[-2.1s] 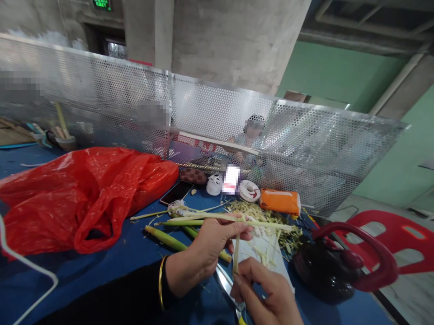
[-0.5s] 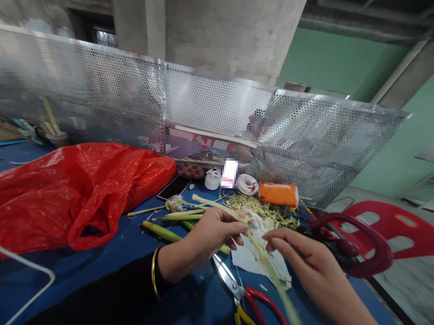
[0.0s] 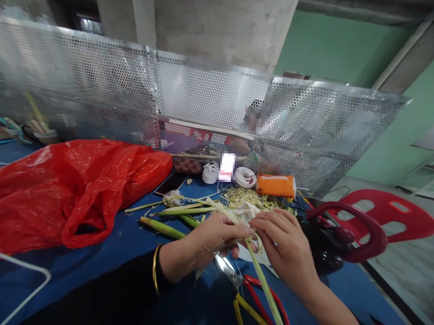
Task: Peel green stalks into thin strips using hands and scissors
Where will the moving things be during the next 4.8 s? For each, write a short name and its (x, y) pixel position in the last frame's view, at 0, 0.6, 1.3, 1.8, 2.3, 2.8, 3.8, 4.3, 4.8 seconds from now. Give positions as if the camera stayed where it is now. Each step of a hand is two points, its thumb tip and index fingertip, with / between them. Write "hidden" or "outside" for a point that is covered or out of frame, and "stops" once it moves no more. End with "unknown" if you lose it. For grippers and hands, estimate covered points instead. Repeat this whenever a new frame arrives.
pale green stalk strips: (249, 237) (251, 248) (254, 259) (256, 261) (249, 241) (250, 237) (250, 228) (252, 230) (254, 237)
left hand: (257, 229)/(256, 244) (262, 257)/(257, 265) (263, 275)/(266, 285) (269, 264)/(266, 281) (259, 232)/(257, 245) (258, 230)/(257, 243) (254, 224)/(252, 233) (256, 228)/(249, 231) (258, 241)/(254, 245)
right hand: (260, 226)/(250, 227) (258, 233)/(244, 232) (246, 232)/(250, 242) (247, 228)/(250, 236) (254, 226)/(253, 243) (256, 228)/(258, 234) (270, 221)/(263, 222) (259, 232)/(265, 249) (263, 224)/(258, 226)

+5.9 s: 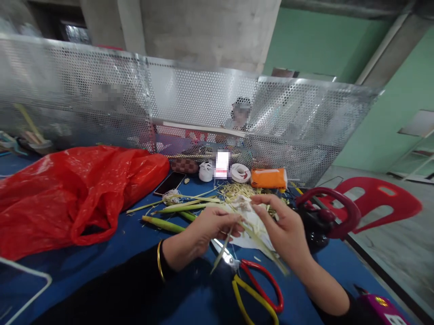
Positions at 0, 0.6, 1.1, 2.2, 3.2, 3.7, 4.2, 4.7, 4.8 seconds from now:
pale green stalk strips: (242, 224) (221, 254) (219, 257) (230, 270) (232, 278) (233, 277) (234, 281) (231, 276) (231, 278)
left hand: (244, 218)/(242, 227) (228, 265)/(226, 257) (225, 261)/(227, 258) (234, 284)/(236, 283) (233, 287)/(237, 287) (235, 275)/(238, 282) (237, 279)/(235, 283) (233, 261)/(237, 283) (234, 265)/(236, 284)
right hand: (257, 208)/(253, 206) (218, 272)/(215, 278) (221, 280)/(220, 296) (235, 258)/(230, 267) (233, 266)/(234, 262) (234, 260)/(241, 272) (237, 255)/(243, 272) stops

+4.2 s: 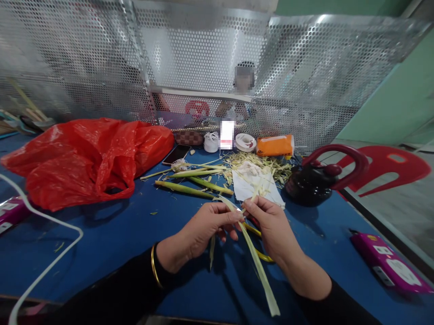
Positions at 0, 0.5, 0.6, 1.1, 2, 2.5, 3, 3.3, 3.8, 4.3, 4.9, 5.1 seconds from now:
pale green stalk strips: (241, 219) (238, 216) (238, 217) (242, 221) (240, 224) (235, 210) (231, 207) (231, 208) (232, 206) (229, 200) stops
left hand: (244, 216)/(242, 222) (240, 204)/(243, 221) (241, 207)/(243, 222) (247, 218)/(245, 227) (249, 227)/(240, 241) (237, 204)/(241, 214) (230, 199)/(233, 208) (234, 204)/(239, 208) (231, 201)/(236, 205) (232, 200)/(235, 206) (230, 199)/(231, 208) (229, 196)/(232, 205)
right hand: (243, 201)/(249, 213) (244, 198)/(248, 213) (243, 199)/(248, 214) (243, 199)/(243, 212) (236, 210)/(243, 216) (244, 198)/(234, 207) (232, 210)/(231, 212) (236, 208)/(237, 215) (238, 208)/(234, 209) (234, 210)/(240, 230) (233, 219)/(241, 235) (237, 209)/(241, 226)

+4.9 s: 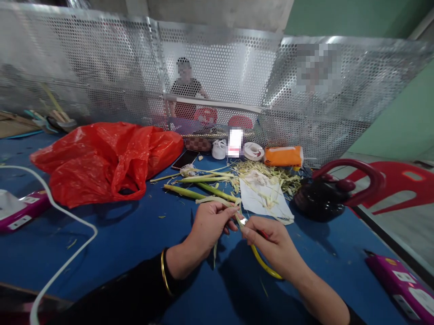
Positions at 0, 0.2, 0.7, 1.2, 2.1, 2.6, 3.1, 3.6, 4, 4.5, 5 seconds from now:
pale green stalk strips: (237, 209) (236, 209) (246, 227) (248, 230) (241, 222) (237, 216) (238, 214) (237, 213) (240, 216) (243, 220) (243, 219)
left hand: (240, 207)/(240, 216) (239, 204)/(242, 213) (255, 224)/(251, 238) (250, 226)/(251, 234) (241, 221)/(245, 228) (242, 216)/(248, 215) (246, 213)/(248, 213) (244, 213)/(244, 212) (248, 218)/(248, 219) (249, 217)/(251, 219) (253, 220)/(249, 221)
right hand: (243, 228)/(251, 245) (247, 218)/(251, 236) (250, 213)/(251, 221) (263, 203)/(265, 201) (251, 230)/(245, 229) (245, 229)/(237, 229) (245, 227)/(237, 225) (234, 239)/(222, 232) (228, 242)/(222, 239) (250, 212)/(250, 217) (248, 209)/(249, 221)

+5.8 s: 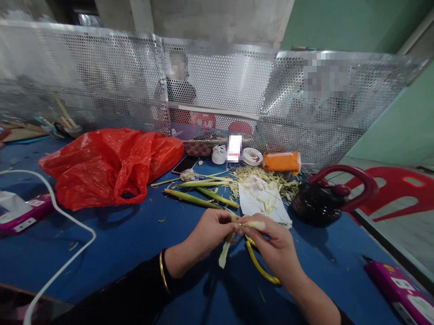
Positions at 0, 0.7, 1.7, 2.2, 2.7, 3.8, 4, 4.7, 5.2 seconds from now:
pale green stalk strips: (235, 226) (242, 225) (243, 222) (233, 215) (234, 216) (238, 219) (238, 219) (239, 221) (240, 224)
left hand: (246, 228)/(245, 230) (250, 237)/(249, 237) (251, 235)/(246, 235) (243, 217)/(238, 223) (246, 220)/(240, 227) (244, 225)/(242, 229) (244, 226)/(241, 230) (246, 230)/(243, 235) (243, 233)/(243, 238)
right hand: (244, 226)/(239, 225) (249, 220)/(251, 230) (247, 216)/(254, 230) (247, 218)/(243, 219) (250, 220)/(244, 221) (248, 225)/(252, 238) (246, 224)/(249, 238) (249, 226)/(252, 239) (249, 229)/(253, 240)

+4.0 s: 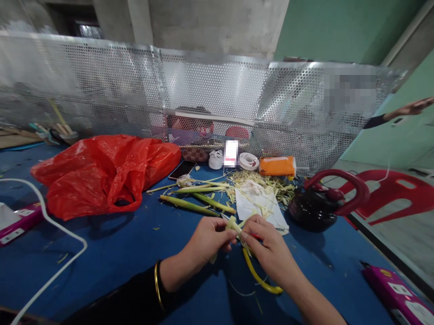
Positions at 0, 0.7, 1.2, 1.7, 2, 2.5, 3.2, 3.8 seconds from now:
pale green stalk strips: (235, 226) (235, 228) (237, 231) (239, 235) (244, 248) (247, 252) (243, 247) (237, 227)
left hand: (241, 233)/(238, 237) (243, 237)/(240, 243) (240, 240)/(240, 245) (243, 239)/(238, 253) (241, 255)/(240, 266) (249, 267)/(244, 276) (252, 254)/(245, 264) (246, 232)/(246, 240)
right hand: (243, 231)/(246, 245) (245, 233)/(249, 246) (246, 236)/(250, 247) (242, 229)/(238, 229) (243, 229)/(245, 239) (255, 215)/(255, 225) (245, 230)/(243, 238) (259, 213)/(259, 221)

